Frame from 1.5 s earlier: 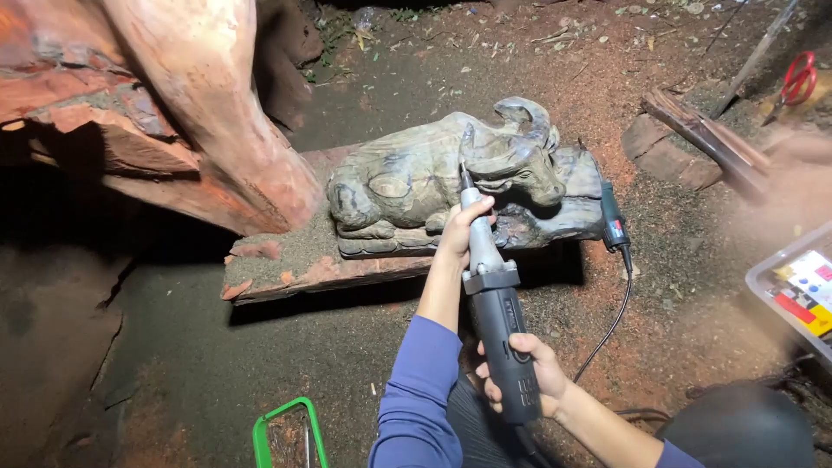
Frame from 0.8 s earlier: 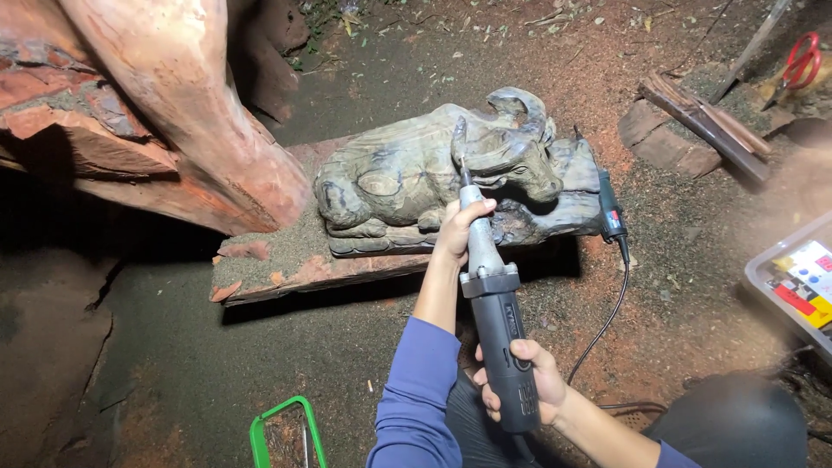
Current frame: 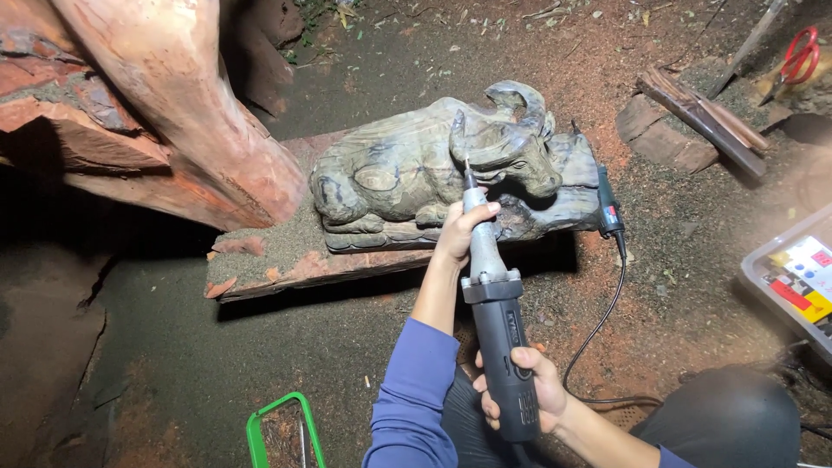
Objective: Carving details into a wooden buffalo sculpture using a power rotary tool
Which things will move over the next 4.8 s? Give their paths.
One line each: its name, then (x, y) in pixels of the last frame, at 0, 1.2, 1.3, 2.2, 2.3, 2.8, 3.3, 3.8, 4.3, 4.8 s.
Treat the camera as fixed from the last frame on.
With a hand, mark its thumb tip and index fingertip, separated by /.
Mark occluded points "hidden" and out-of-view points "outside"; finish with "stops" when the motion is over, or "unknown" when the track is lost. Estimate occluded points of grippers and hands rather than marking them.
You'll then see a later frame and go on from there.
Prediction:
large black and silver rotary grinder: (494, 298) (513, 306) (509, 306) (510, 300) (507, 297) (490, 282) (514, 297) (500, 288) (509, 288) (517, 291)
left hand: (496, 207)/(492, 193) (517, 214)/(516, 196) (511, 213)/(509, 190) (516, 204)/(521, 190) (511, 201)/(516, 187) (486, 193)/(496, 184) (519, 199)/(520, 185) (498, 192)/(504, 183) (514, 190)/(512, 181) (518, 197)/(517, 182)
right hand: (515, 353)/(477, 363) (537, 365)/(498, 373) (534, 363)/(496, 370) (534, 357)/(492, 368) (531, 352)/(489, 366) (515, 331)/(479, 351) (537, 354)/(492, 367) (531, 339)/(486, 361) (538, 342)/(490, 361) (545, 346)/(499, 365)

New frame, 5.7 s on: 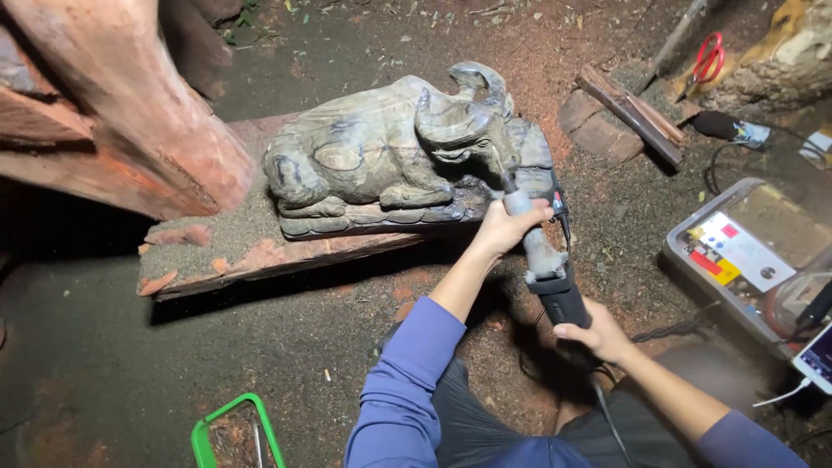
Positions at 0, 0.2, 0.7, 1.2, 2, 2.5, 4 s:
large black and silver rotary grinder: (547, 274) (549, 254) (535, 237) (538, 242) (532, 255) (537, 246) (561, 282)
left hand: (555, 213)/(547, 200) (547, 209)/(536, 199) (533, 189)/(519, 189) (534, 193)/(527, 182) (532, 202)/(526, 190) (542, 187)/(532, 180) (592, 224)/(584, 228)
right hand: (557, 329)/(561, 313) (568, 305)/(575, 276) (548, 284)/(557, 258) (544, 289)/(554, 263) (536, 306)/(543, 281) (539, 299)/(547, 286) (556, 342)/(549, 340)

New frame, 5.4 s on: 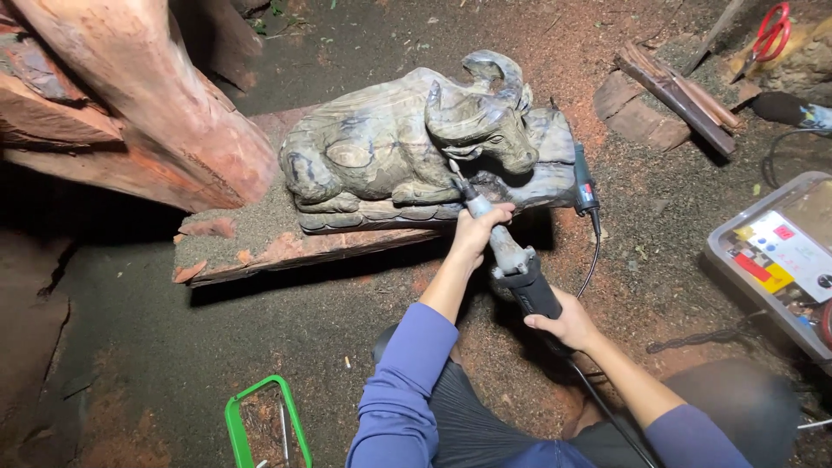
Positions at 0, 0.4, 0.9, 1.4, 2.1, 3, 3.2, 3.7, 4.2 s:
large black and silver rotary grinder: (516, 266) (514, 262) (513, 260) (513, 272) (542, 249) (539, 246) stops
left hand: (510, 213)/(510, 204) (510, 208)/(510, 202) (506, 209)/(508, 202) (508, 208)/(509, 202) (516, 195)/(516, 178) stops
right hand: (524, 319)/(533, 303) (522, 314)/(532, 301) (522, 311)/(531, 297) (527, 327)/(530, 310) (563, 307)/(571, 282) (556, 304)/(567, 284) stops

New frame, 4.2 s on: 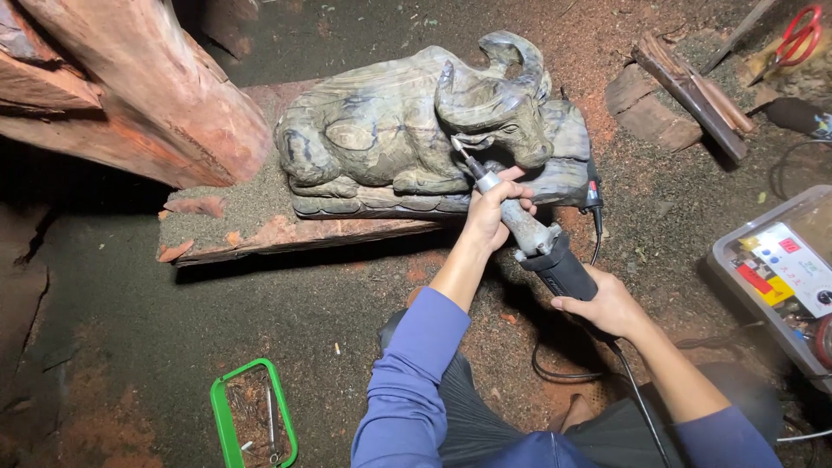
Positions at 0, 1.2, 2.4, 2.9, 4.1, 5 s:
large black and silver rotary grinder: (539, 246) (542, 252) (537, 249) (561, 273) (621, 254) (645, 249)
left hand: (521, 188)/(524, 170) (527, 202)/(525, 171) (523, 200)/(525, 167) (577, 225)/(580, 200) (525, 209)/(520, 207) (408, 172)/(369, 169)
right hand: (552, 304)/(566, 285) (550, 308)/(562, 288) (547, 304)/(560, 284) (553, 349)/(554, 332) (603, 330)/(582, 313) (615, 323)/(598, 297)

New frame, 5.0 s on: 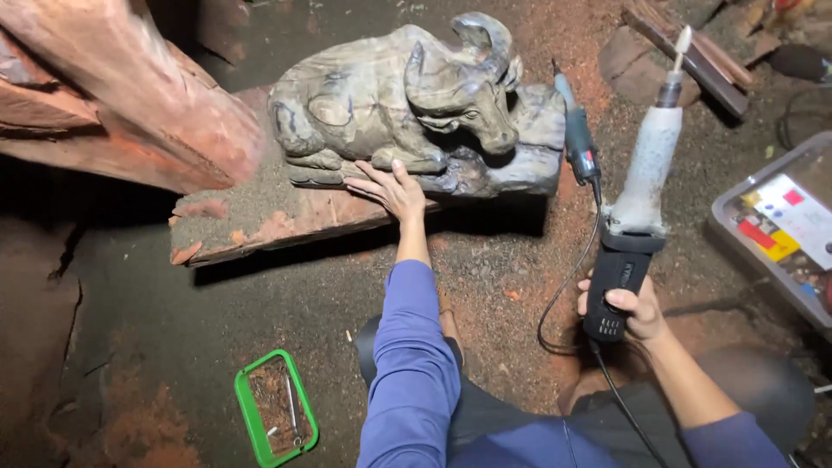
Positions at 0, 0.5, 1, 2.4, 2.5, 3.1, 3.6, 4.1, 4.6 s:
large black and silver rotary grinder: (634, 221) (563, 239) (518, 236) (515, 238) (518, 240) (523, 241) (525, 245) stops
left hand: (396, 161)/(358, 161) (495, 197)/(492, 182) (511, 188)/(503, 187) (516, 195)/(516, 198) (522, 199)/(517, 199) (527, 200)/(518, 200) (528, 199)/(517, 200) (531, 202)/(516, 205) (531, 205)/(517, 207)
right hand: (607, 298)/(590, 273) (554, 307)/(556, 296) (528, 290)/(540, 267) (525, 293)/(535, 276) (524, 293)/(535, 279) (529, 297)/(542, 284) (533, 299)/(542, 291) stops

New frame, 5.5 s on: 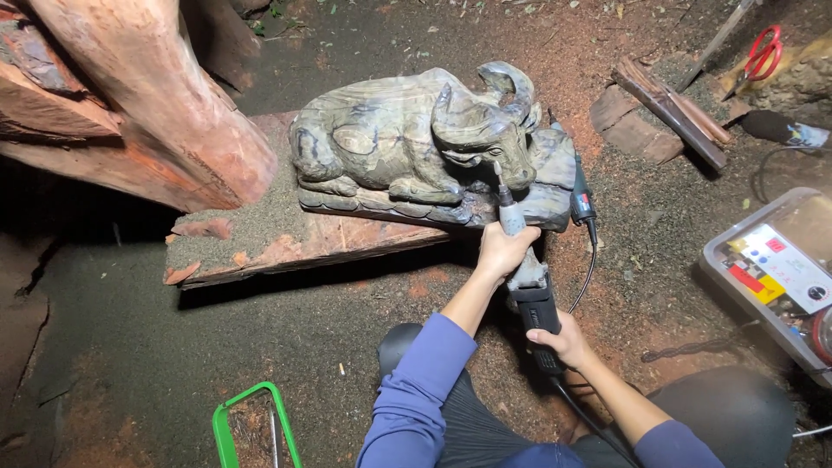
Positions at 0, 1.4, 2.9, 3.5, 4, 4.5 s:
large black and silver rotary grinder: (528, 278) (522, 295) (523, 275) (533, 283) stops
left hand: (537, 233)/(525, 234) (531, 247)/(510, 247) (503, 213)/(501, 219) (510, 223)/(505, 225) (512, 229)/(520, 231) (510, 228)/(521, 231)
right hand: (526, 336)/(535, 327) (530, 348)/(537, 337) (566, 356)/(565, 287) (582, 362)/(575, 292) (574, 369)/(569, 301) (576, 366)/(567, 300)

